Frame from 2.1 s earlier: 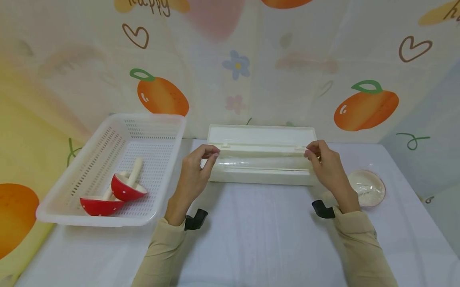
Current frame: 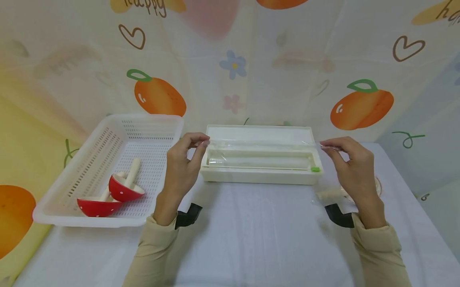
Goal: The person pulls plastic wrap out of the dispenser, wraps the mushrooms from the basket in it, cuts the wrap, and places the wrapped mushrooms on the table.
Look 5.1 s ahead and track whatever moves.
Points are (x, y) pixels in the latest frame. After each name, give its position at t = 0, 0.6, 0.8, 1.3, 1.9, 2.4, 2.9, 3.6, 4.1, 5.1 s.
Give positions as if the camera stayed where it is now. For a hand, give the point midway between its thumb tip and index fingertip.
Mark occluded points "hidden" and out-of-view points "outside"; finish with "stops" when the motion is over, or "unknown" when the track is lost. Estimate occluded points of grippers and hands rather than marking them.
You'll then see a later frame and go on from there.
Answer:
clear plastic wrap sheet: (264, 150) (268, 149) (269, 150) (272, 164) (273, 182) (271, 200) (265, 213) (262, 215) (262, 218) (262, 219)
left hand: (204, 141) (200, 139) (198, 140) (196, 160) (198, 191) (199, 221) (214, 247) (212, 259) (213, 271) (182, 222)
right hand: (319, 145) (333, 147) (338, 148) (346, 165) (353, 196) (344, 228) (318, 250) (308, 260) (308, 256) (308, 252)

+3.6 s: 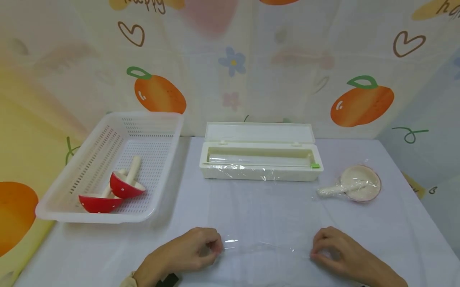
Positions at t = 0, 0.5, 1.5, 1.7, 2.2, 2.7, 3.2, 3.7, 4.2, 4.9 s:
red-capped toy mushroom: (128, 183) (128, 183) (128, 183) (128, 183) (128, 183) (131, 183) (130, 184) (134, 180) (131, 173) (138, 164)
left hand: (213, 254) (213, 266) (183, 218) (170, 206) (145, 188) (135, 184) (131, 191) (129, 179) (121, 171) (126, 162)

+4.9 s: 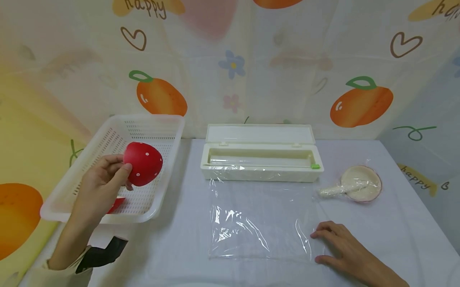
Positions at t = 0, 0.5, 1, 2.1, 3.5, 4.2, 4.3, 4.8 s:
red-capped toy mushroom: (140, 164) (174, 174) (216, 191) (265, 203) (279, 202) stops
left hand: (129, 163) (164, 174) (207, 192) (260, 203) (256, 201) (247, 202) (247, 202) (238, 227)

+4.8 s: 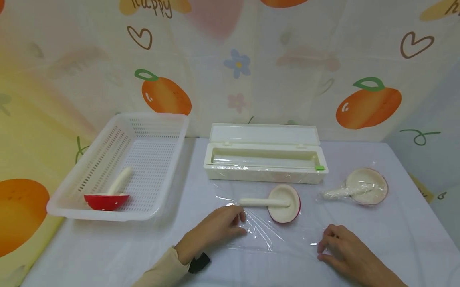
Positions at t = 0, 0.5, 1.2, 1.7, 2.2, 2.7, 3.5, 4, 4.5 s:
red-capped toy mushroom: (279, 203) (279, 203) (279, 203) (279, 195) (278, 193) (279, 194) (277, 194) (279, 191) (282, 185)
clear plastic wrap sheet: (264, 217) (266, 218) (264, 212) (264, 199) (266, 190) (268, 187) (269, 185) (271, 183) (268, 178)
left hand: (240, 227) (229, 248) (233, 212) (234, 190) (237, 178) (246, 188) (247, 196) (247, 194) (247, 185)
right hand: (313, 254) (312, 261) (315, 228) (310, 202) (303, 188) (296, 182) (296, 190) (284, 193) (284, 187)

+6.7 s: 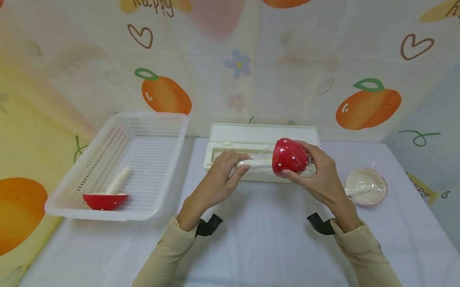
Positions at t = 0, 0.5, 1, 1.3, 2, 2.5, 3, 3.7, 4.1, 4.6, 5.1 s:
red-capped toy mushroom: (285, 159) (286, 178) (282, 192) (282, 193) (277, 194) (275, 193) (277, 193) (280, 222) stops
clear plastic wrap sheet: (264, 159) (266, 174) (265, 180) (266, 180) (263, 185) (262, 185) (264, 185) (280, 202) stops
left hand: (246, 164) (247, 181) (247, 197) (247, 200) (245, 202) (243, 200) (244, 195) (263, 176) (278, 179) (306, 166) (317, 165)
right hand: (285, 157) (287, 176) (281, 192) (281, 192) (277, 195) (287, 188) (297, 180) (306, 165) (308, 166) (310, 167) (312, 165)

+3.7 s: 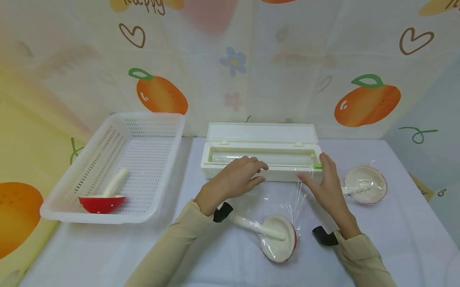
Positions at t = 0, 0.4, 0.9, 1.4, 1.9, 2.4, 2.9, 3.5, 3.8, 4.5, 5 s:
green slide cutter: (318, 166) (318, 166) (318, 166) (319, 167) (318, 168) (311, 167) (281, 166) (252, 166) (242, 166) (210, 164) (208, 162)
left hand: (261, 176) (276, 179) (304, 165) (316, 164) (316, 168) (306, 167) (277, 167) (247, 167) (237, 167) (206, 165) (212, 161)

